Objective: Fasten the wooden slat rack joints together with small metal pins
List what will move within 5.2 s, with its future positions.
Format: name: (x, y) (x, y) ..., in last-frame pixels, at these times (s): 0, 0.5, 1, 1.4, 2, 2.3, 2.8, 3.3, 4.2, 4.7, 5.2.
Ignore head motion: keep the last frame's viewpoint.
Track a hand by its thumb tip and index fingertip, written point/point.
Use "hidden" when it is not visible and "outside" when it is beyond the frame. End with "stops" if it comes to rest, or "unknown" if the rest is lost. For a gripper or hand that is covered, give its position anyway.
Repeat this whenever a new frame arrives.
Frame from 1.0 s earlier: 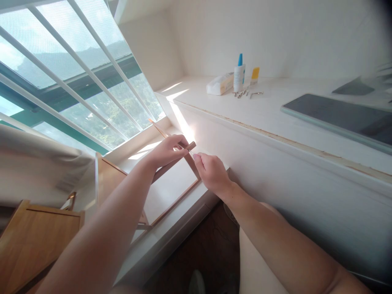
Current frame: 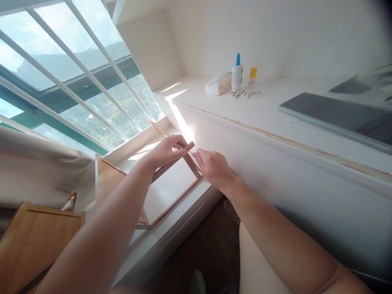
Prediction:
right hand: (195, 154)/(199, 163) (195, 153)/(199, 163) (196, 152)/(199, 170) (196, 152)/(199, 171) (198, 155)/(205, 169) (196, 153)/(201, 170) (196, 154)/(201, 167) (198, 152)/(204, 167) (196, 153)/(201, 165) (195, 153)/(199, 170) (196, 152)/(200, 169)

